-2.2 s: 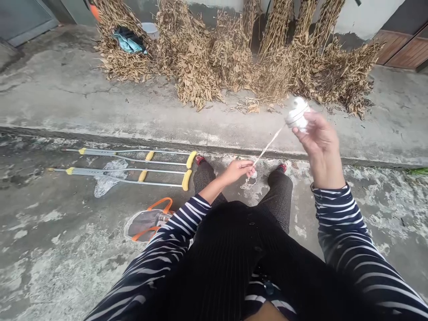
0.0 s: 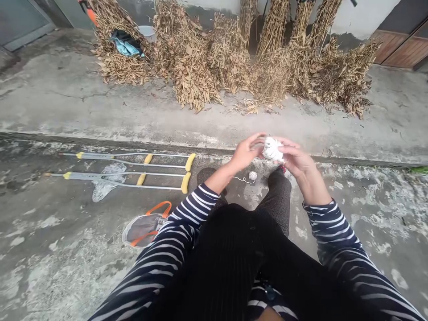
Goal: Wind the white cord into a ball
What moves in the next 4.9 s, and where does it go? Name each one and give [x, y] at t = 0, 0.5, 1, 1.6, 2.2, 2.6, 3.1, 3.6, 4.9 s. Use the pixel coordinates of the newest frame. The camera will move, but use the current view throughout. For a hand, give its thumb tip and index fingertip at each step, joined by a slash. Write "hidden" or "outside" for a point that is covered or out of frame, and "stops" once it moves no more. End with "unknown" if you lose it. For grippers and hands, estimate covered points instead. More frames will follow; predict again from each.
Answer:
white cord ball: [272, 149] [271, 159] [288, 151] [284, 136] [288, 136] [289, 145] [288, 135] [296, 138] [288, 123]
left hand: [259, 145]/[262, 134] [266, 151]/[267, 150] [261, 151]/[260, 153] [267, 169]/[266, 174] [258, 161]/[257, 165] [254, 147]/[251, 150] [278, 167]/[275, 167] [262, 159]/[259, 159] [268, 158]/[267, 161]
right hand: [277, 149]/[273, 139] [274, 164]/[272, 145] [291, 156]/[287, 140] [285, 142]/[285, 125] [291, 141]/[288, 128] [287, 155]/[294, 137] [282, 145]/[290, 126] [295, 146]/[294, 126] [283, 130]/[288, 116]

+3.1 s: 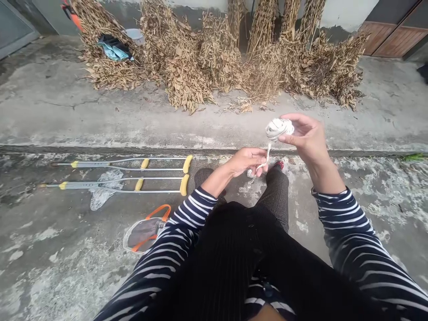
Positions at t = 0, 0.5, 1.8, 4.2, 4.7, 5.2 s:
white cord ball: [279, 129] [287, 132] [279, 118] hidden hidden hidden
left hand: [271, 162]/[269, 162] [257, 155]/[254, 156] [263, 154]/[263, 158] [239, 126]/[241, 129] [241, 127]/[241, 131] [243, 145]/[242, 147]
right hand: [274, 140]/[281, 121] [286, 139]/[285, 121] [274, 126]/[279, 111] unknown

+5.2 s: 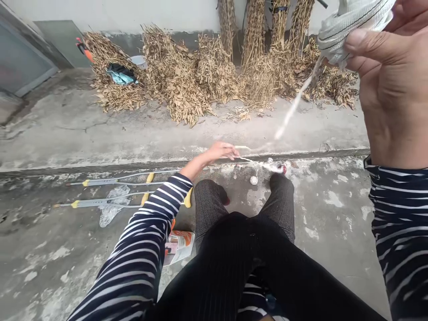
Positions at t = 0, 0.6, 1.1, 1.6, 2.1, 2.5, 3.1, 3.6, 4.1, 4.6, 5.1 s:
white cord ball: hidden [269, 101] [268, 109] [272, 105] [261, 158] [255, 170] [255, 168] [260, 148] [301, 91] [281, 93] [258, 113]
left hand: [240, 154]/[239, 157] [255, 127]/[260, 122] [249, 141]/[252, 141] [258, 157]/[256, 163] [244, 145]/[248, 147] [245, 146]/[246, 150] [252, 170]/[254, 164] [249, 162]/[250, 165] [242, 163]/[242, 166] [235, 155]/[238, 148] [253, 152]/[254, 154]

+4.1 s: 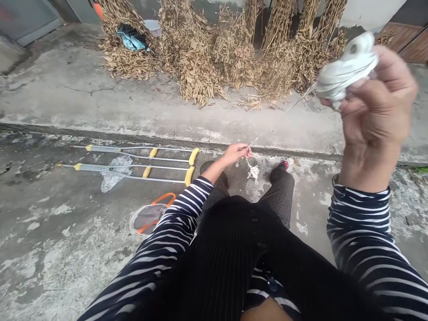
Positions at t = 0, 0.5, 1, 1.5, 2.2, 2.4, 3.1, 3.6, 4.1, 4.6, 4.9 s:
white cord ball: [346, 73] [329, 69] [286, 96] [311, 85] [270, 127] [269, 125] [270, 121] [282, 106] [275, 111] [274, 117] [280, 112]
left hand: [251, 150]/[251, 153] [245, 141]/[249, 135] [268, 138]/[267, 141] [253, 161]/[252, 161] [268, 127]/[267, 125] [264, 128]/[263, 131] [255, 124]/[256, 127] [263, 122]/[264, 121] [271, 119]/[269, 125] [262, 130]/[262, 132] [256, 137]/[257, 138]
right hand: [345, 84]/[359, 38] [327, 81]/[346, 47] [283, 105]/[290, 82] [303, 96]/[317, 76] [271, 129]/[272, 115] [272, 129]/[272, 114] [271, 128]/[270, 112] [285, 111]/[288, 91] [276, 116]/[279, 99] [277, 122]/[277, 104] [281, 119]/[282, 100]

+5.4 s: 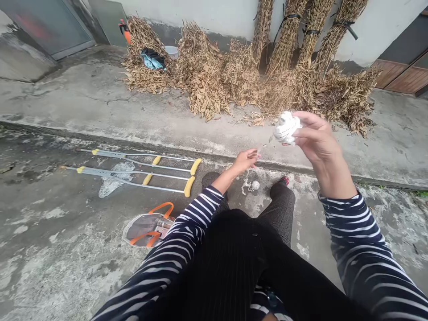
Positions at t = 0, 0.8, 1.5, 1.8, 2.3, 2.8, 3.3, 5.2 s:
white cord ball: [287, 128] [280, 127] [268, 165] [270, 150] [279, 128] [280, 125] [269, 165] [298, 101]
left hand: [259, 159]/[261, 153] [265, 167]/[266, 172] [255, 149]/[255, 153] [264, 153]/[267, 152] [271, 144]/[268, 152] [269, 160]/[266, 165] [254, 151]/[256, 157] [268, 152]/[272, 152]
right hand: [288, 134]/[291, 118] [276, 131]/[280, 121] [271, 170]/[265, 151] [272, 156]/[271, 142] [279, 132]/[278, 121] [279, 131]/[276, 121] [272, 168]/[265, 158] [300, 110]/[303, 84]

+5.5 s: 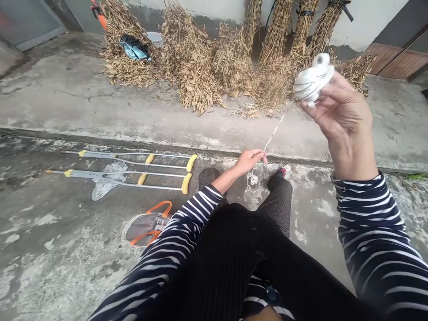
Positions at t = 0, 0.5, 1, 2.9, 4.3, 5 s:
white cord ball: [313, 81] [316, 76] [321, 70] [337, 93] [274, 149] [253, 165]
left hand: [265, 153]/[266, 159] [249, 159]/[248, 164] [252, 153]/[253, 149] [242, 134]/[242, 134] [247, 160]/[249, 165] [247, 154]/[247, 162]

